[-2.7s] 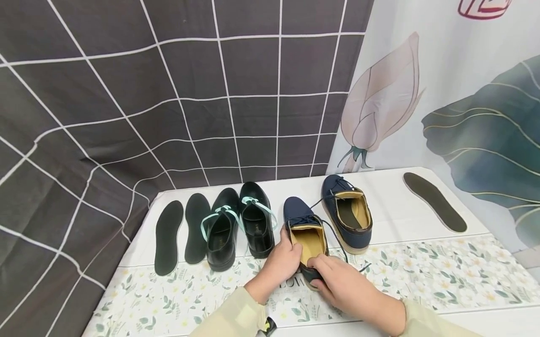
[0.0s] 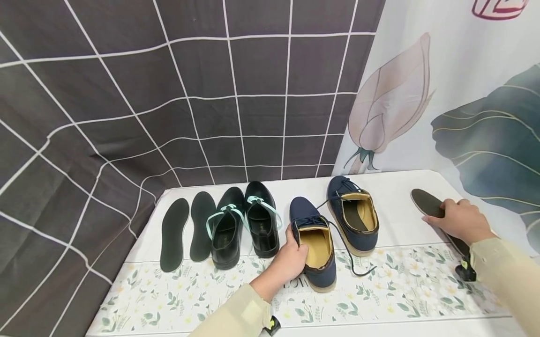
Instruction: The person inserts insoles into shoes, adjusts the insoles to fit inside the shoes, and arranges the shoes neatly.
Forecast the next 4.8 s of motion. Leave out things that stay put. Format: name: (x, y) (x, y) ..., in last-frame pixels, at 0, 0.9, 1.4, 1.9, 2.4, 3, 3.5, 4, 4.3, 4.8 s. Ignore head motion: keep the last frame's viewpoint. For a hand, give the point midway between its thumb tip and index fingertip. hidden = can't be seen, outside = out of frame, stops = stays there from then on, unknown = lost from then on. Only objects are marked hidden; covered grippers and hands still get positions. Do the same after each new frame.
dark olive insole: (441, 220) (439, 220) (430, 223) (403, 244) (368, 278) (330, 270) (319, 263) stops
right hand: (443, 218) (444, 224) (432, 218) (399, 232) (362, 263) (336, 258) (328, 252) (331, 255) (326, 252) (331, 260)

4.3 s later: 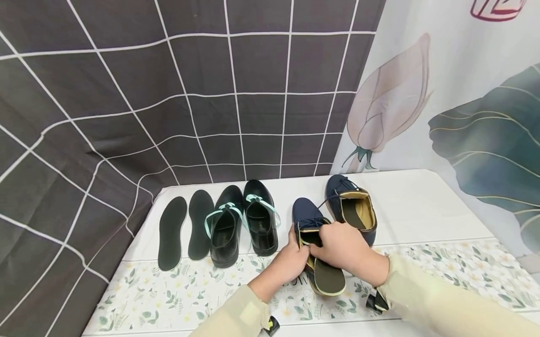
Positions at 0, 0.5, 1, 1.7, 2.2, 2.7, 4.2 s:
dark olive insole: (322, 264) (323, 265) (323, 261) (320, 253) stops
left hand: (303, 231) (303, 232) (303, 232) (304, 231) (304, 231) (303, 231) (311, 239)
right hand: (325, 250) (330, 258) (323, 289) (325, 267) (324, 263) (325, 268) (326, 283)

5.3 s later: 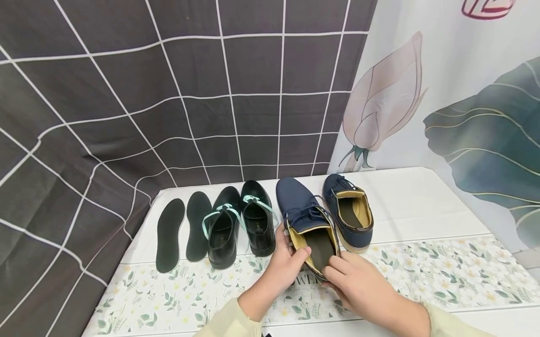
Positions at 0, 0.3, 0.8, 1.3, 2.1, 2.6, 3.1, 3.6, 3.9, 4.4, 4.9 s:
navy blue shoe with tan lining: (309, 230) (312, 227) (329, 220) (363, 205) (413, 179) (416, 190) (385, 204) (379, 207) stops
dark olive insole: (319, 248) (323, 247) (341, 239) (378, 219) (426, 194) (424, 197) (389, 206) (383, 211) stops
left hand: (303, 232) (304, 231) (309, 229) (309, 235) (303, 242) (301, 243) (298, 244) (299, 246) (299, 248) (293, 253) (288, 257)
right hand: (330, 283) (330, 282) (355, 275) (391, 255) (438, 225) (432, 227) (400, 234) (390, 239) (390, 239) (390, 238) (390, 230)

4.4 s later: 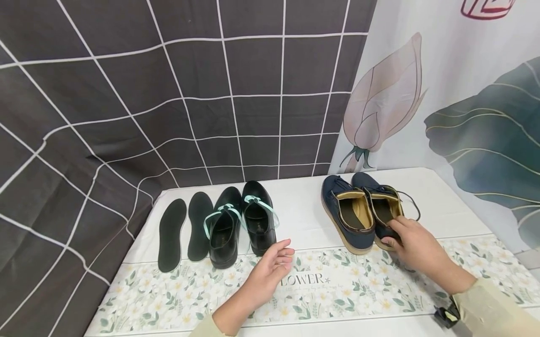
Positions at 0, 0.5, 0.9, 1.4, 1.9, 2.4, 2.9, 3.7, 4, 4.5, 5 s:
black leather shoe with mint laces: (259, 219) (259, 219) (259, 219) (259, 219) (258, 218) (258, 218) (258, 215) (258, 215) (261, 219) (257, 229) (278, 234)
left hand: (293, 253) (289, 257) (278, 263) (258, 276) (250, 284) (251, 285) (249, 285) (242, 276) (243, 263) (250, 246) (276, 250)
right hand: (391, 238) (390, 230) (358, 231) (299, 246) (262, 241) (260, 244) (261, 254) (267, 259) (273, 264) (274, 285) (292, 294)

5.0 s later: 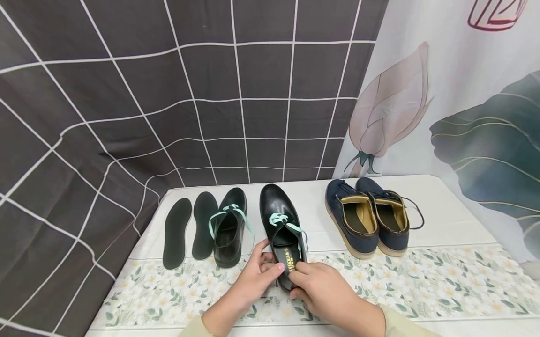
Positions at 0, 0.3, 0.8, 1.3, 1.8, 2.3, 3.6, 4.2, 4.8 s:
black leather shoe with mint laces: (283, 235) (293, 240) stops
left hand: (280, 250) (290, 251) (292, 251) (290, 249) (289, 250) (288, 250) (287, 250) (288, 250) (275, 251)
right hand: (294, 295) (301, 294) (296, 289) (295, 260) (290, 238) (293, 229) (300, 225) stops

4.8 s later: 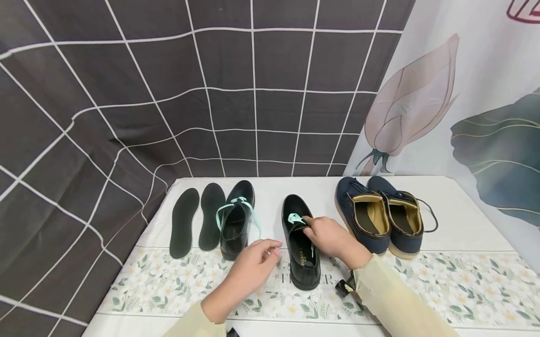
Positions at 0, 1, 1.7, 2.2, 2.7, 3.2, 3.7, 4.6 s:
black insole: (211, 217) (212, 214) (211, 217) (210, 233) (208, 238) (204, 239) stops
left hand: (283, 248) (214, 228) (213, 241) (214, 264) (213, 235) (214, 234) (215, 235) (209, 236)

